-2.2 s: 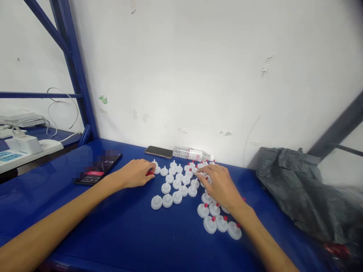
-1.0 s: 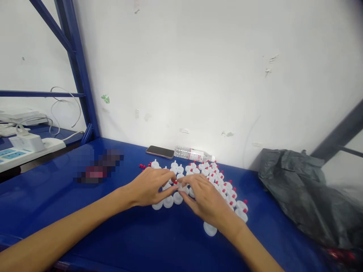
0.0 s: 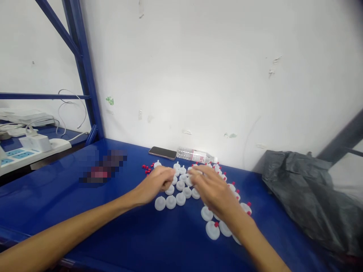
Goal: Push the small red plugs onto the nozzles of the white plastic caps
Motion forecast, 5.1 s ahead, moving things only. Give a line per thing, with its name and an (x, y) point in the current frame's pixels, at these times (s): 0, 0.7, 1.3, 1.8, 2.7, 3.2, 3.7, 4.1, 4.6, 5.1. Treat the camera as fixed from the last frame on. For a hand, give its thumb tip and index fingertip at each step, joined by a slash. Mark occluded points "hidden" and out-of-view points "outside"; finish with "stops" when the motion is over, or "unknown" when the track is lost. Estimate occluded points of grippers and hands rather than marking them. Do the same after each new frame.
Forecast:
white plastic cap with red plug: (191, 175) (203, 175) hidden hidden hidden hidden hidden hidden hidden hidden
white plastic cap with red plug: hidden hidden hidden (197, 165) (207, 161) (203, 163) (200, 162) hidden hidden hidden
white plastic cap with red plug: hidden hidden hidden hidden hidden hidden hidden (195, 169) (182, 172) (179, 174)
left hand: (173, 165)/(161, 180) (159, 175)/(158, 179) (154, 173)/(153, 175) (160, 170)/(158, 164) (162, 157)/(157, 163) (155, 162)/(154, 158) (155, 166)/(153, 163) (157, 165)/(155, 160) (171, 170)/(169, 168) (173, 174)/(168, 180)
right hand: (199, 178)/(192, 181) (204, 177)/(196, 176) (202, 177)/(194, 176) (195, 165)/(192, 162) (202, 163)/(199, 157) (195, 164)/(198, 160) (194, 169)/(196, 162) (190, 172)/(192, 166) (182, 174)/(178, 171) (178, 178)/(175, 178)

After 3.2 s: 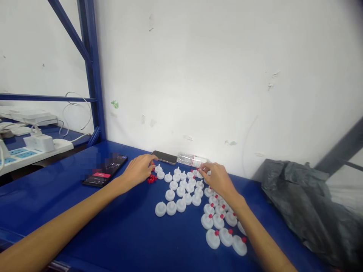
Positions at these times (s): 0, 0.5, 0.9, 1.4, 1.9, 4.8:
white plastic cap with red plug: hidden hidden (196, 175) (184, 178) (181, 180) hidden
left hand: (157, 166)/(156, 162) (156, 170)/(154, 167) (158, 169)/(156, 165) (173, 175)/(171, 174) (175, 180)/(170, 185) (159, 168)/(157, 165)
right hand: (196, 171)/(199, 166) (195, 175)/(197, 169) (191, 178)/(193, 172) (184, 180)/(181, 177) (180, 184)/(178, 184) (187, 177)/(188, 172)

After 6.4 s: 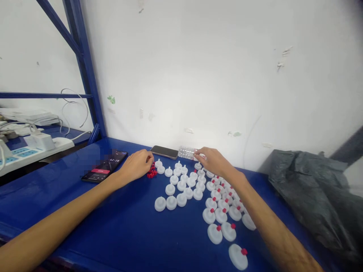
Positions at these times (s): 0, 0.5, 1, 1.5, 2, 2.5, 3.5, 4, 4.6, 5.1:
white plastic cap with red plug: hidden hidden (194, 173) (187, 162) (176, 170) (192, 158) (205, 161) hidden hidden hidden
white plastic cap with red plug: hidden hidden hidden hidden hidden hidden hidden (211, 172) (189, 160) (176, 170)
left hand: (157, 159)/(152, 160) (153, 162)/(151, 160) (155, 166)/(154, 162) (156, 160)/(156, 162) (170, 170)/(165, 177) (156, 148)/(153, 164) (160, 178)/(160, 179) (163, 168)/(163, 173) (167, 165)/(167, 163) (171, 171)/(164, 179)
right hand: (196, 156)/(195, 156) (191, 164)/(193, 162) (189, 172)/(190, 166) (183, 164)/(184, 160) (171, 175)/(174, 167) (191, 160)/(186, 158) (199, 159)/(201, 161) (208, 168)/(209, 163) (185, 162)/(185, 161) (169, 179)/(169, 164)

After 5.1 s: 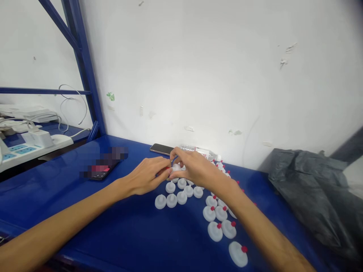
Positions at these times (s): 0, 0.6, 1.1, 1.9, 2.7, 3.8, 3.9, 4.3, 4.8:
white plastic cap with red plug: (176, 168) (211, 161) (211, 168) hidden hidden hidden hidden hidden hidden
white plastic cap with red plug: hidden hidden hidden (209, 165) (184, 166) (214, 149) (214, 154) (210, 162) hidden
left hand: (171, 169)/(164, 177) (168, 176)/(168, 179) (161, 175)/(157, 178) (164, 165)/(158, 172) (171, 169)/(169, 172) (164, 159)/(157, 167) (166, 169)/(162, 173) (164, 177)/(164, 177) (163, 175)/(163, 175)
right hand: (169, 178)/(169, 162) (207, 157)/(210, 158) (207, 168)/(208, 163) (205, 165)/(205, 160) (181, 171)/(181, 160) (208, 148)/(209, 148) (210, 151)/(211, 152) (204, 163)/(206, 158) (214, 160)/(217, 156)

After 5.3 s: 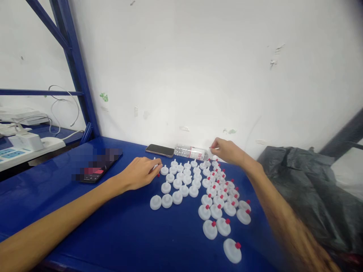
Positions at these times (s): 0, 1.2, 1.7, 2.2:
white plastic cap with red plug: (215, 150) (211, 150) (213, 164) (212, 163)
left hand: (161, 166)/(158, 173) (161, 159)/(152, 169) (160, 174)/(158, 177) (157, 173)/(154, 177)
right hand: (208, 151)/(210, 149) (205, 148)/(206, 149) (210, 161)/(211, 156) (207, 162)/(208, 158)

